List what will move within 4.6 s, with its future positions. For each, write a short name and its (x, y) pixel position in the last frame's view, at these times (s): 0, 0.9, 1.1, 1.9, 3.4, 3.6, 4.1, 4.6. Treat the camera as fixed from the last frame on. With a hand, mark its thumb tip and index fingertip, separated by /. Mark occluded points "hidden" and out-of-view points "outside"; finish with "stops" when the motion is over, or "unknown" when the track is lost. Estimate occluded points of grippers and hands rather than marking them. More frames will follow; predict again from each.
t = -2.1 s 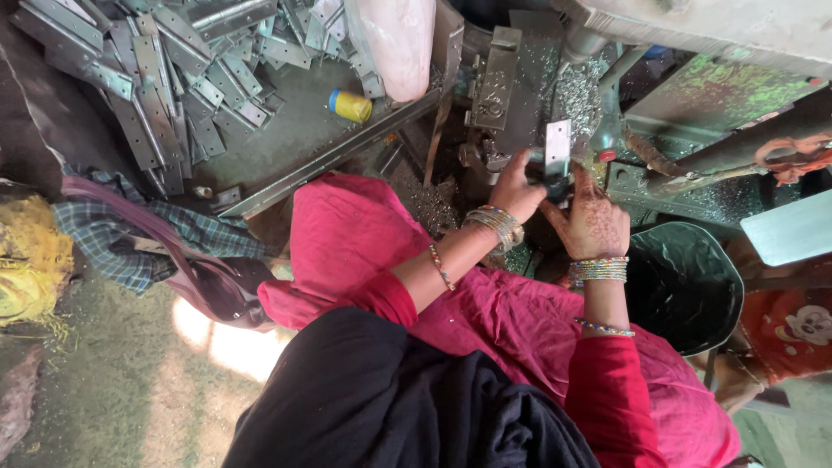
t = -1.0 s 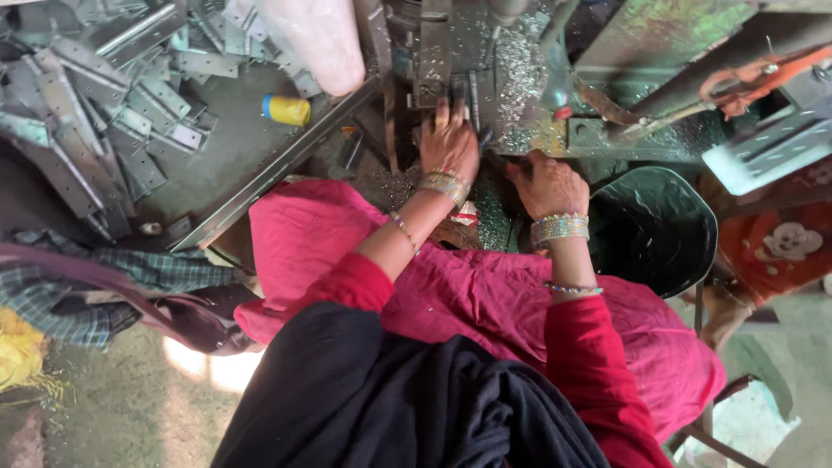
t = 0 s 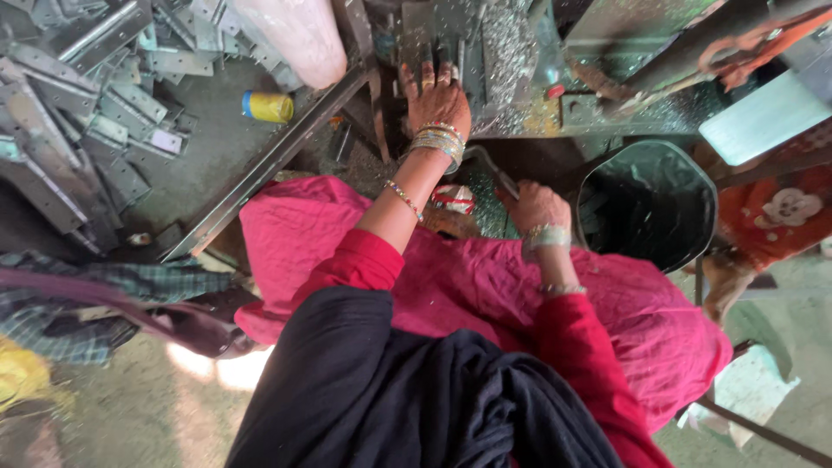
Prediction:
steel butt hinge: (459, 72) (454, 55) (453, 48) (449, 38) hidden (476, 66) (467, 71) (462, 75)
bent metal lever handle: (502, 179) (500, 174) (500, 183) (498, 188) (526, 164) (516, 162) (516, 156) (502, 149)
left hand: (454, 98)/(451, 78) (450, 91)/(444, 77) (450, 97)/(449, 84) (450, 70)/(448, 53) (491, 77)/(491, 65) (475, 101)/(474, 90) (465, 112)/(457, 105) (457, 109)/(452, 92)
right hand: (495, 191)/(521, 194) (495, 182)/(523, 190) (490, 200)/(515, 203) (491, 194)/(515, 204) (529, 112)/(546, 123) (528, 117)/(542, 124) (527, 117)/(545, 118) (516, 134)/(539, 141)

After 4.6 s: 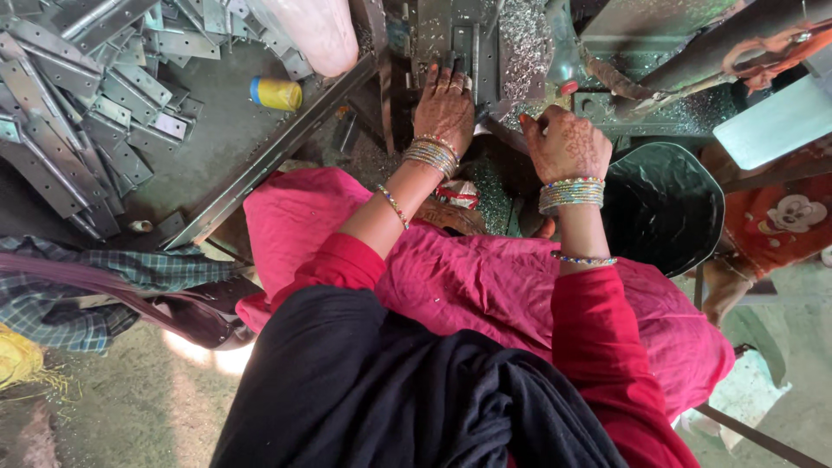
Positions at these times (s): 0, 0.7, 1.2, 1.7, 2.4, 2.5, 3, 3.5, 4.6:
steel butt hinge: (474, 65) (469, 52) (468, 50) (464, 46) (459, 50) (464, 56) (471, 48) (471, 31) hidden
bent metal lever handle: (512, 139) (515, 178) (512, 174) (506, 169) (502, 170) (504, 158) (504, 153) (508, 153) (514, 151)
left hand: (468, 99)/(464, 82) (472, 76)/(460, 68) (472, 84)/(457, 71) (467, 83)/(454, 74) (464, 91)/(453, 89) (469, 91)/(455, 85) (473, 82)/(462, 84) (467, 53)/(459, 56) (468, 42)/(462, 44)
right hand: (527, 123)/(549, 132) (503, 176)/(537, 185) (504, 171)/(533, 187) (511, 169)/(528, 183) (509, 172)/(525, 191) (512, 162)/(530, 183) (512, 156)/(531, 179) (515, 153)/(536, 173) (518, 154)/(541, 181)

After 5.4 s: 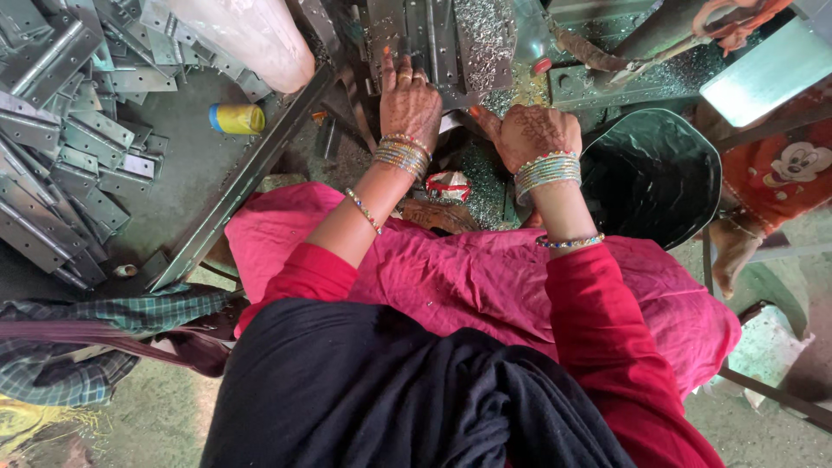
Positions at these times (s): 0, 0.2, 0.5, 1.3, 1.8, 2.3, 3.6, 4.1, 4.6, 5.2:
steel butt hinge: (432, 52) (433, 52) (431, 41) (423, 31) (334, 96) (1, 257) hidden hidden hidden hidden
steel butt hinge: hidden hidden hidden hidden hidden hidden (151, 174) (434, 86) (432, 73) (435, 69)
bent metal lever handle: (477, 125) (477, 127) (480, 132) (481, 149) (477, 152) (484, 154) (479, 160) (489, 160) (486, 153) (480, 146)
left hand: (430, 96)/(421, 91) (427, 88)/(422, 84) (435, 83)/(421, 76) (425, 84)/(417, 87) (361, 135)/(349, 108) (56, 236)/outside (162, 176)/(159, 161) (442, 126)/(445, 100) (423, 117)/(424, 109) (433, 106)/(427, 92)
right hand: (473, 114)/(518, 136) (474, 115)/(519, 135) (484, 138)/(520, 155) (483, 157)/(510, 178) (481, 106)/(508, 116) (506, 134)/(522, 134) (490, 134)/(517, 134) (494, 131)/(521, 127) (492, 129)/(520, 134) (485, 141)/(516, 144)

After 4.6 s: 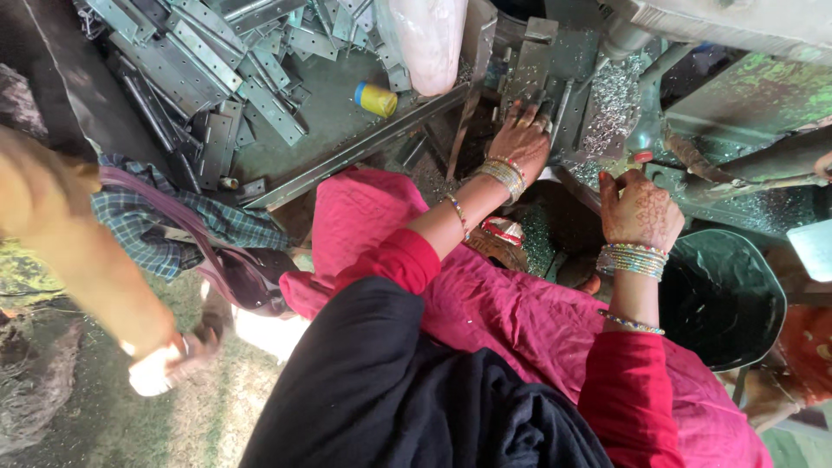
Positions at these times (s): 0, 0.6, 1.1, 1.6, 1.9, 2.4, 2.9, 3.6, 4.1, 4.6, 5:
steel butt hinge: (560, 114) (562, 113) (557, 113) (554, 102) (558, 107) (561, 100) (560, 100) (557, 89) (564, 81) (559, 114) (554, 143)
bent metal lever handle: (585, 196) (582, 189) (572, 226) (568, 219) (571, 196) (571, 213) (571, 210) (563, 213) (570, 211) (570, 212) (591, 204)
left hand: (536, 148)/(538, 142) (547, 142)/(545, 129) (548, 141)/(542, 131) (549, 129)/(542, 123) (545, 138)/(534, 137) (548, 131)/(538, 125) (550, 130)/(539, 127) (546, 119)/(536, 116) (557, 104)/(551, 101) (567, 78)/(560, 78) (540, 180)/(542, 158)
right hand: (601, 177)/(623, 191) (590, 185)/(615, 199) (566, 227)/(591, 242) (566, 221)/(590, 239) (574, 202)/(598, 229) (575, 212)/(589, 242) (579, 209)/(593, 239) (568, 221)/(582, 245) (576, 218)/(587, 246) (577, 223)/(585, 251) (635, 152)/(636, 171)

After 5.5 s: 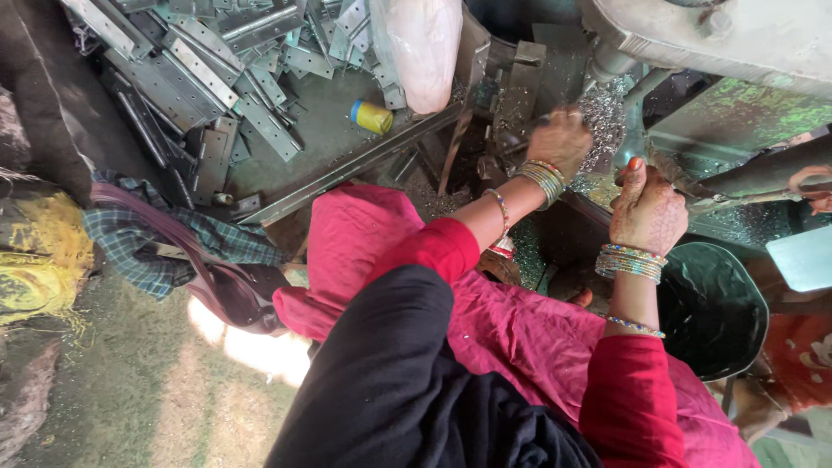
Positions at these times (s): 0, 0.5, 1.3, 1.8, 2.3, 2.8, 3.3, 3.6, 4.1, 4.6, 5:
steel butt hinge: (556, 124) (552, 137) (547, 129) (545, 127) (548, 122) (539, 118) (542, 119) (544, 110) (550, 96) (550, 89) (549, 83)
bent metal lever handle: (593, 212) (585, 206) (581, 194) (558, 222) (559, 230) (554, 223) (555, 220) (556, 231) (559, 225) (549, 223) (549, 237)
left hand: (579, 130)/(575, 123) (547, 167)/(541, 154) (537, 165)/(536, 152) (536, 152)/(534, 136) (534, 152)/(528, 147) (534, 143)/(529, 133) (536, 148)/(526, 143) (534, 144)/(527, 138) (533, 122)/(529, 121) (534, 105)/(529, 104) (535, 99)/(533, 99)
right hand: (635, 159)/(623, 182) (603, 175)/(624, 189) (599, 168)/(623, 186) (562, 230)/(582, 248) (566, 231)/(572, 258) (564, 220)/(576, 250) (565, 225)/(577, 251) (560, 233)/(570, 257) (557, 232)/(567, 258) (554, 233)/(571, 259) (555, 240)/(565, 262)

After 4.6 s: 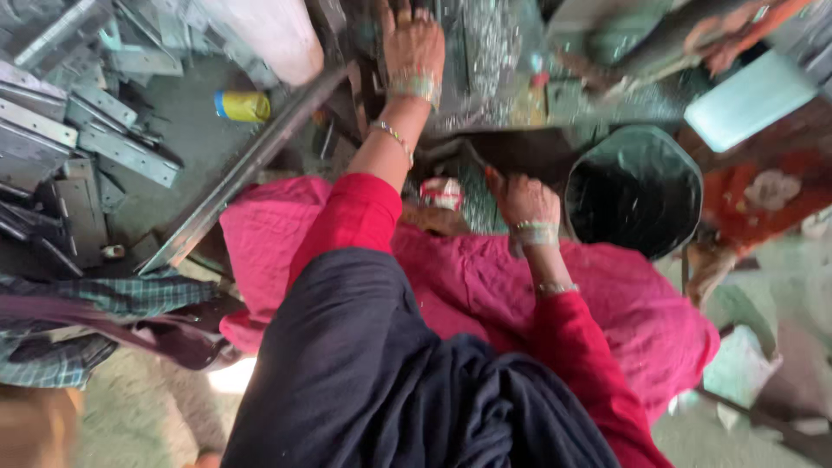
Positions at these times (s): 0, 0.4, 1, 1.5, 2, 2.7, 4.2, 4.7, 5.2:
steel butt hinge: (445, 5) outside outside stops
steel butt hinge: hidden hidden hidden hidden (97, 166) (225, 143) (426, 167) (441, 93) (452, 75)
bent metal lever handle: (482, 165) (487, 179) (478, 167) (482, 168) (477, 156) (488, 167) (517, 163) (505, 151) (501, 182)
left hand: (431, 31)/(426, 30) (430, 23)/(429, 23) (159, 162)/(97, 152) (142, 177)/(96, 162) (123, 178)/(98, 169) (268, 160)/(229, 144) (414, 183)/(421, 167) (443, 115)/(438, 92) (446, 105)/(439, 80)
right hand: (491, 175)/(515, 195) (494, 180)/(511, 198) (504, 172)/(514, 178) (508, 181)/(518, 181) (504, 164)/(511, 155) (449, 232)/(457, 200) (527, 197)/(535, 169) (506, 164)/(537, 162) (500, 195)/(528, 196)

